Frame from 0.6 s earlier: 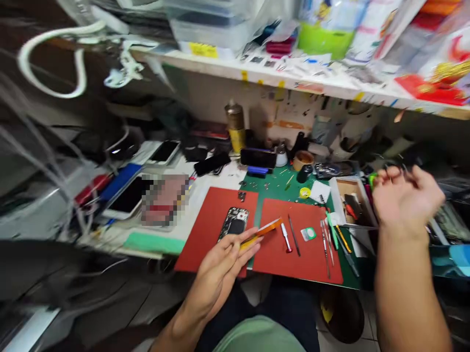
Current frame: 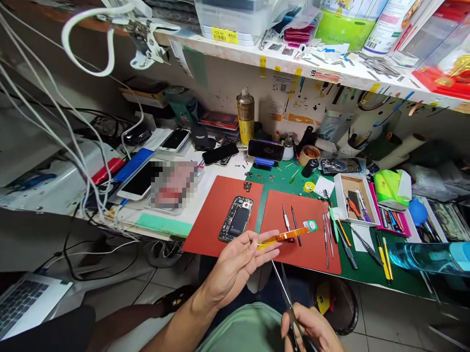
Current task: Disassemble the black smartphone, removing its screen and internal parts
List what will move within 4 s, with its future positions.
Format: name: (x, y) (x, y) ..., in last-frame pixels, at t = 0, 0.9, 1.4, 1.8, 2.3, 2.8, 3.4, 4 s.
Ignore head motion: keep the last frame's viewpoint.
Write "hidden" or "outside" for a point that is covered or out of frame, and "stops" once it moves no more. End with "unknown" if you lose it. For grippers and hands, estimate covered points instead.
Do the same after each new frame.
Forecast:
roll of amber tape: (289, 235) (297, 244) (284, 238) (276, 234) (276, 234) (276, 234) hidden hidden
black-handled scissors: hidden (286, 287) (355, 270) (375, 265) (365, 260) stops

